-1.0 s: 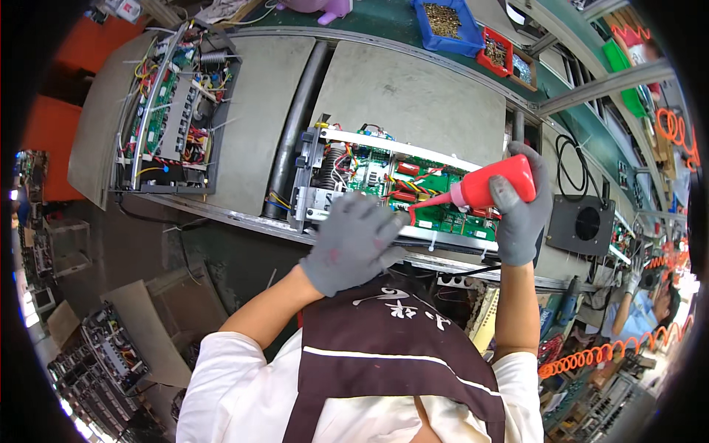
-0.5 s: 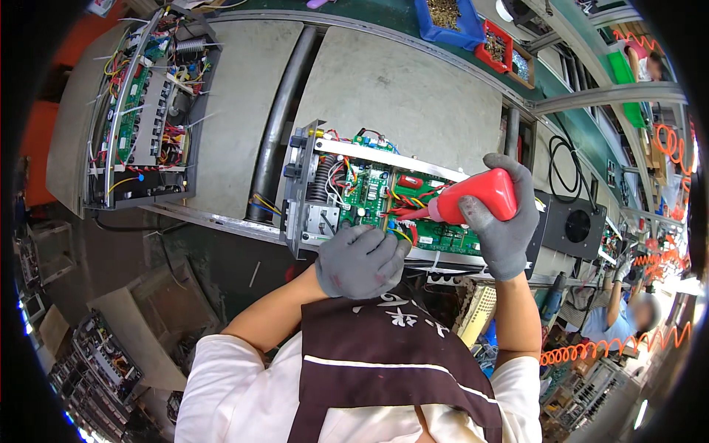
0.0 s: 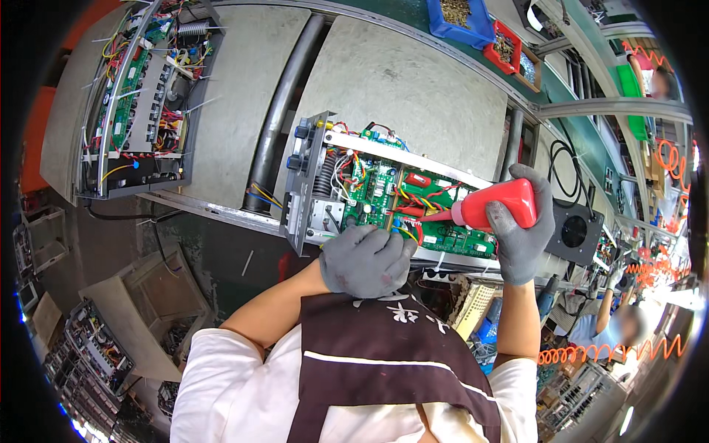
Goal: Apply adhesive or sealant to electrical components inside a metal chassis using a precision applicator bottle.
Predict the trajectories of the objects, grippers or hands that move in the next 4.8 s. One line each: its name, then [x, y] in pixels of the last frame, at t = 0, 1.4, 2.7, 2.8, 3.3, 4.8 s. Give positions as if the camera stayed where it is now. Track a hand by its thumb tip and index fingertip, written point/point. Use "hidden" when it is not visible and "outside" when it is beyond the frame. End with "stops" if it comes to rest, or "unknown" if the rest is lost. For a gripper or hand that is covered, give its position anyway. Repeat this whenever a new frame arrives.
red squeeze applicator bottle: [495, 206] [429, 190] [421, 265] [443, 262] [439, 201] [388, 200]
left hand: [399, 259]/[409, 242] [344, 234]/[320, 234] [343, 232]/[321, 233] [344, 233]/[320, 237] [345, 234]/[320, 237] [343, 241]/[319, 237]
right hand: [493, 205]/[517, 168] [406, 201]/[428, 144] [415, 266]/[421, 241] [432, 265]/[457, 237] [423, 204]/[457, 154] [373, 213]/[395, 138]

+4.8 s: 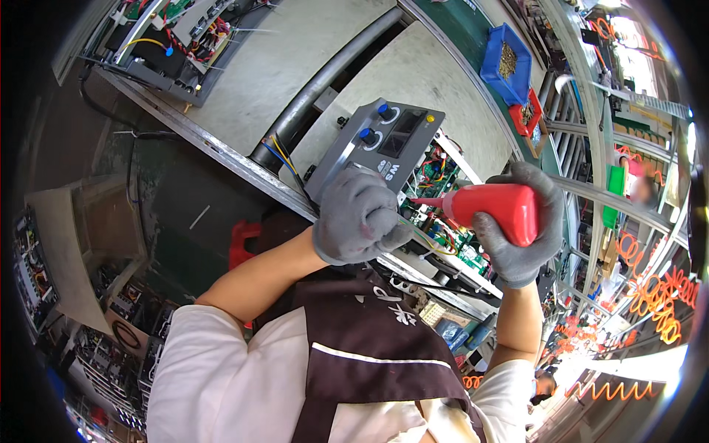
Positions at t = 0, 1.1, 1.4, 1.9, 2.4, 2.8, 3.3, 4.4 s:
red squeeze applicator bottle: [491, 209] [493, 185] [499, 178] [482, 189] [475, 181] [470, 183] [508, 171] [504, 339]
left hand: [412, 229]/[391, 218] [413, 230]/[389, 218] [413, 229]/[387, 218] [413, 229]/[385, 220] [413, 231]/[386, 220] [415, 227]/[390, 219] [417, 228]/[390, 219] [372, 177]/[354, 175]
right hand: [468, 214]/[517, 169] [485, 184]/[515, 148] [492, 176]/[517, 139] [462, 190]/[497, 142] [449, 181]/[485, 138] [441, 184]/[469, 134] [502, 169]/[529, 125] [505, 352]/[510, 327]

